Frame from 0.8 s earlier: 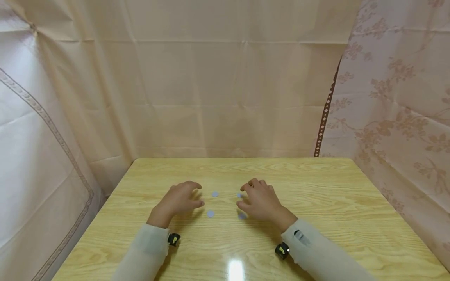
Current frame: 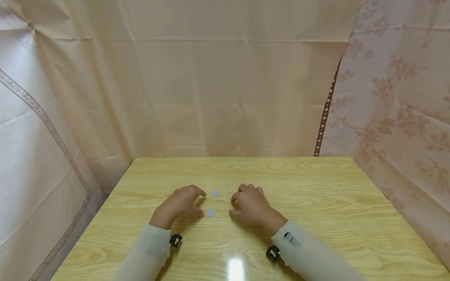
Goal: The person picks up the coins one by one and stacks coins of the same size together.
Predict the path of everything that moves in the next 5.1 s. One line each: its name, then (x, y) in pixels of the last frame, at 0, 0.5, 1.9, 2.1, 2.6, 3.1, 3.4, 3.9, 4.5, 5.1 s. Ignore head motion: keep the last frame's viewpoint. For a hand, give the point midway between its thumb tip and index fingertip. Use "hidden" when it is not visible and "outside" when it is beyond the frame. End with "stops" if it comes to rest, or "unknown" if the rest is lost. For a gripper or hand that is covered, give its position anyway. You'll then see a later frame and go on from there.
silver coin: (210, 213) (210, 213) (212, 214) (212, 214) (212, 213) (213, 213) (213, 212) (214, 212) (216, 210) (221, 211)
left hand: (206, 205) (206, 211) (209, 213) (210, 214) (210, 213) (211, 213) (212, 213) (212, 213) (215, 211) (220, 212)
right hand: (231, 208) (226, 212) (215, 213) (215, 213) (215, 214) (215, 213) (215, 213) (217, 214) (219, 212) (225, 212)

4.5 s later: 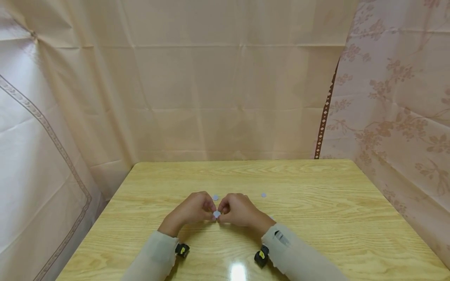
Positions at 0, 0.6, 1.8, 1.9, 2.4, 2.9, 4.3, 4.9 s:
silver coin: (217, 214) (222, 215) (236, 227) (237, 229) (238, 234) (238, 236) stops
left hand: (215, 215) (220, 216) (234, 230) (236, 231) (236, 236) stops
right hand: (220, 216) (225, 216) (240, 229) (241, 230) (242, 237) (242, 240) stops

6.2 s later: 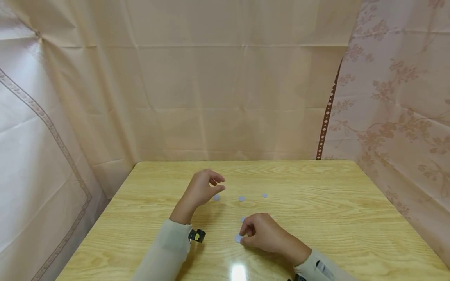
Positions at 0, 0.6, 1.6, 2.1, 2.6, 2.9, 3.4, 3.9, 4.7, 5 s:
left hand: (226, 185) (219, 189) (219, 199) (219, 200) (219, 201) (219, 201) (220, 201) stops

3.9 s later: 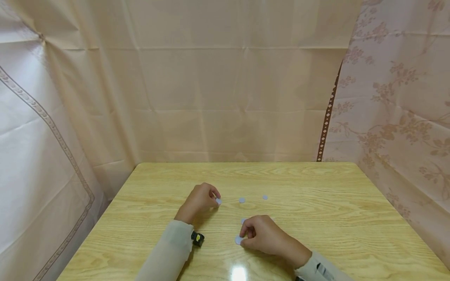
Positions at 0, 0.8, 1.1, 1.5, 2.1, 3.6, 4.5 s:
silver coin: (219, 201) (220, 200) (220, 199) (223, 200) (228, 210) (236, 236) (237, 238)
left hand: (220, 203) (222, 201) (222, 200) (224, 201) (229, 210) (236, 236) (237, 239)

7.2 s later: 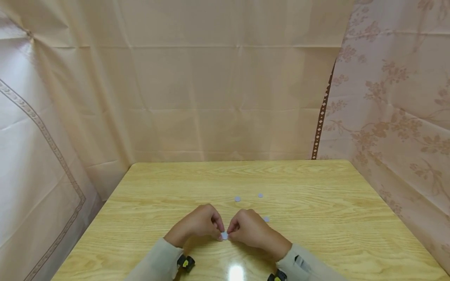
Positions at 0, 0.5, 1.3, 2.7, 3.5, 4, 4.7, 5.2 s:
silver coin: (224, 236) (216, 234) (212, 232) stops
left hand: (222, 235) (215, 234) (210, 231) stops
right hand: (229, 235) (221, 233) (216, 232) (236, 217) (239, 222) stops

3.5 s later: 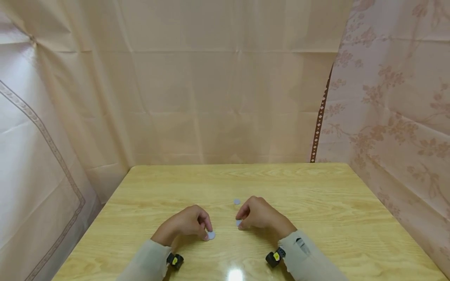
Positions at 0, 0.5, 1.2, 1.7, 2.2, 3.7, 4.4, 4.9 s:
silver coin: (238, 222) (239, 223) (237, 224) (237, 224) (237, 224) (238, 236) stops
right hand: (239, 224) (238, 225) (238, 225) (237, 226) (237, 226) (238, 238) stops

